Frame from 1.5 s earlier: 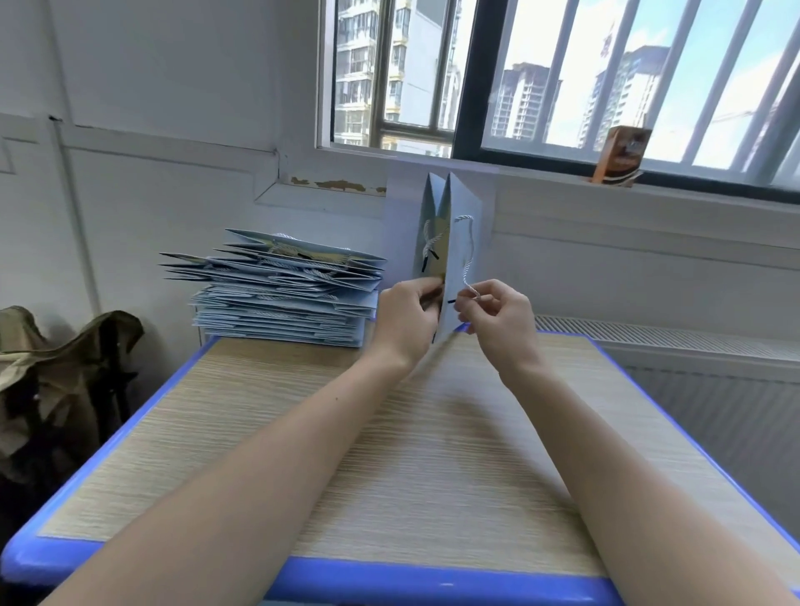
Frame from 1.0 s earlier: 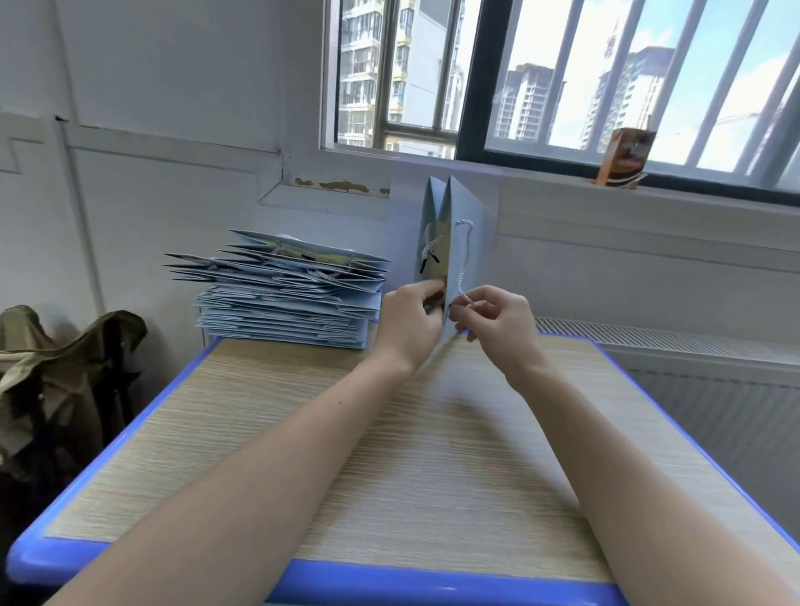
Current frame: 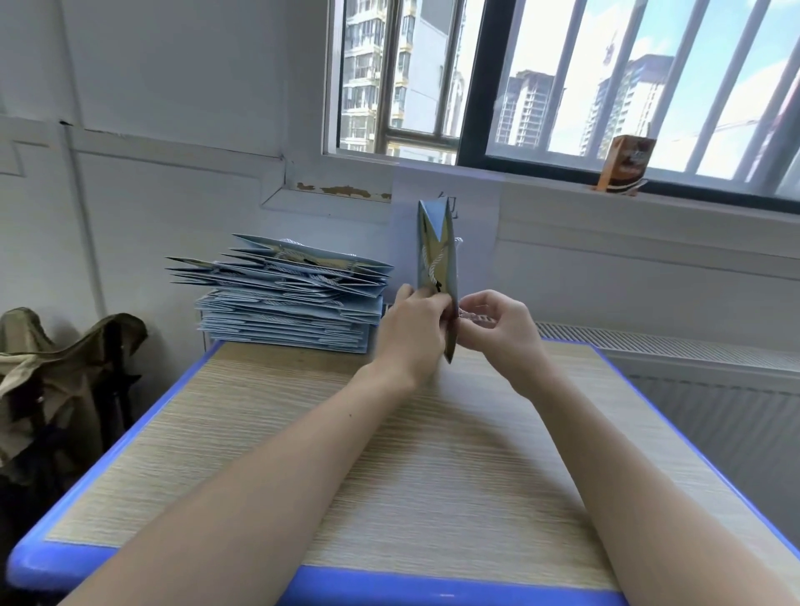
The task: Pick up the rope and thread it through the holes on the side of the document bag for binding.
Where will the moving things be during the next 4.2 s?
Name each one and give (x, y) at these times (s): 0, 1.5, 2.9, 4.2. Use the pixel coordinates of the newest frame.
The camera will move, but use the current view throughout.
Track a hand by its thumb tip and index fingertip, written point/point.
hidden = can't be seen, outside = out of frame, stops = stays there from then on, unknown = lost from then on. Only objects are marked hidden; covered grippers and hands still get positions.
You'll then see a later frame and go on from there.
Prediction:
light blue paper bag: (439, 269) (436, 250) (462, 272) (461, 262)
left hand: (442, 311)/(450, 313) (468, 294)/(465, 296) (452, 323)/(464, 330) (450, 310)/(443, 309)
right hand: (453, 324)/(456, 315) (460, 317)/(458, 316) (467, 331)/(469, 319) (458, 321)/(468, 311)

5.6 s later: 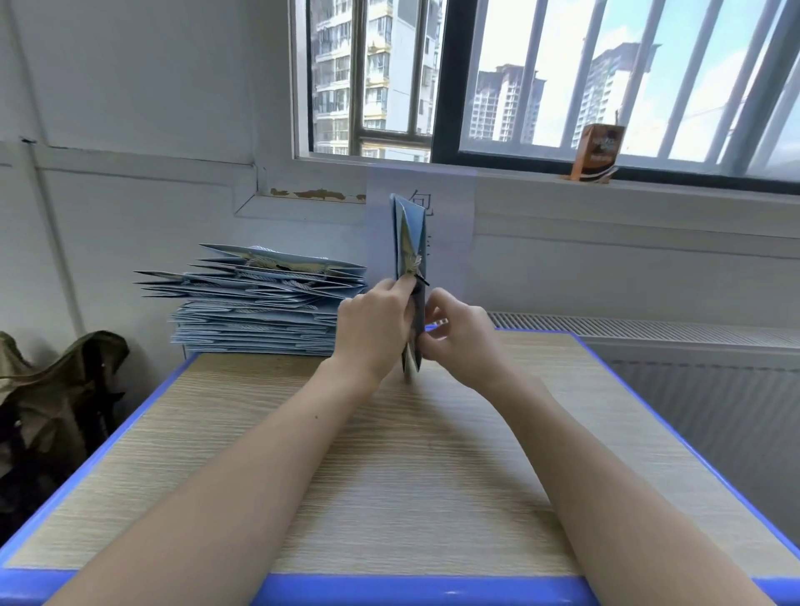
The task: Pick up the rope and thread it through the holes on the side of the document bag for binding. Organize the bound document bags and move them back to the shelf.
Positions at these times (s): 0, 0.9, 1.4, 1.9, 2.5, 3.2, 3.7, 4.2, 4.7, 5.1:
light blue paper bag: (411, 275) (437, 270) (409, 277) (452, 251) (333, 199) (278, 257) (276, 258) (270, 263) (290, 274) (294, 280)
stack of light blue paper bags: (265, 302) (265, 302) (265, 302) (265, 302) (265, 302) (265, 302) (265, 302) (261, 307) (277, 313) (288, 299)
white rope handle: (435, 324) (452, 322) (433, 329) hidden hidden hidden hidden hidden hidden hidden
left hand: (413, 290)/(410, 287) (431, 294)/(415, 296) (412, 284)/(398, 284) (428, 311)/(423, 266) (259, 204)/(303, 192) (270, 249)/(249, 271) (264, 256)/(237, 269) (276, 259)/(245, 275) (274, 264)/(231, 268) (271, 262)/(211, 291)
right hand: (420, 333)/(425, 326) (429, 327)/(435, 317) (419, 336)/(421, 330) (444, 307)/(443, 296) (331, 238)/(339, 250) (286, 267)/(290, 261) (296, 267)/(306, 268) (289, 269)/(304, 281) (310, 276)/(346, 281) (304, 269)/(370, 300)

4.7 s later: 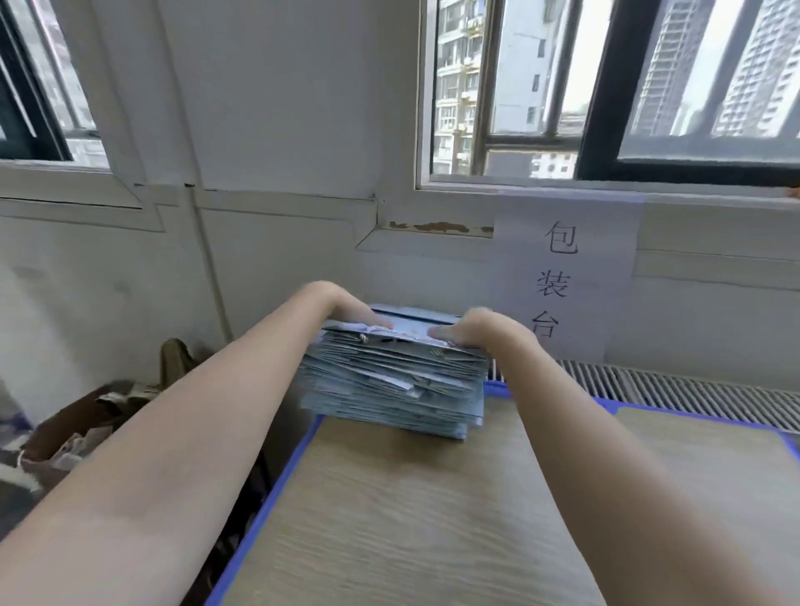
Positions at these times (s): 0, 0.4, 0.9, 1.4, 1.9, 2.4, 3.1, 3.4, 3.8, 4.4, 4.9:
light blue paper bag: (408, 325) (413, 337) (483, 369) (478, 372) (513, 402) (542, 430) (549, 419) (533, 424) (580, 449) (618, 454) (614, 459)
stack of light blue paper bags: (395, 375) (407, 363) (478, 391) (475, 396) (512, 430) (546, 467) (558, 455) (541, 452) (588, 466) (618, 472) (615, 479)
left hand: (393, 321)/(350, 314) (391, 324)/(333, 342) (441, 357)/(374, 393) (391, 336)/(353, 362) (468, 371)/(443, 389) (495, 383)/(437, 397) (539, 428)/(503, 570) (516, 430)/(502, 550) (524, 447)/(523, 519) (506, 513)/(529, 558) (498, 518)/(515, 569)
right hand: (429, 331)/(465, 329) (424, 330)/(493, 357) (530, 358)/(563, 401) (522, 349)/(549, 402) (562, 408)/(569, 430) (582, 391)/(600, 362) (491, 329)/(503, 369) (491, 353)/(509, 357) (568, 386)/(606, 381) (519, 482)/(511, 419) (517, 472)/(510, 417)

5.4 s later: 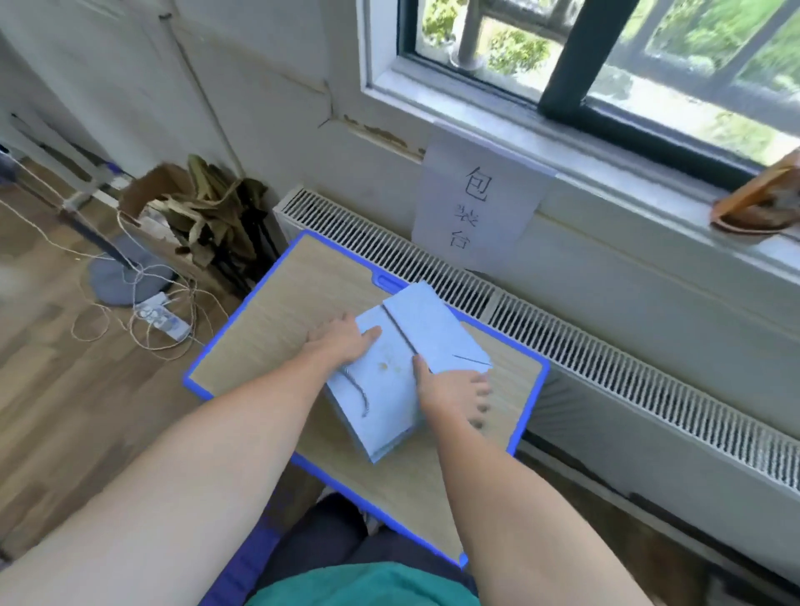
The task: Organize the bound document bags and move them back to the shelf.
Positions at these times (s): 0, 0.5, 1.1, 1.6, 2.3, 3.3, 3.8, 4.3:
light blue paper bag: (398, 362) (392, 370) (589, 565) outside hidden hidden hidden hidden
stack of light blue paper bags: (398, 371) (388, 375) (580, 567) outside outside hidden hidden hidden
left hand: (378, 328)/(345, 324) (384, 347)/(371, 362) (582, 545)/(556, 514) outside unknown
right hand: (421, 356)/(485, 380) (411, 363)/(430, 386) (644, 594)/outside unknown

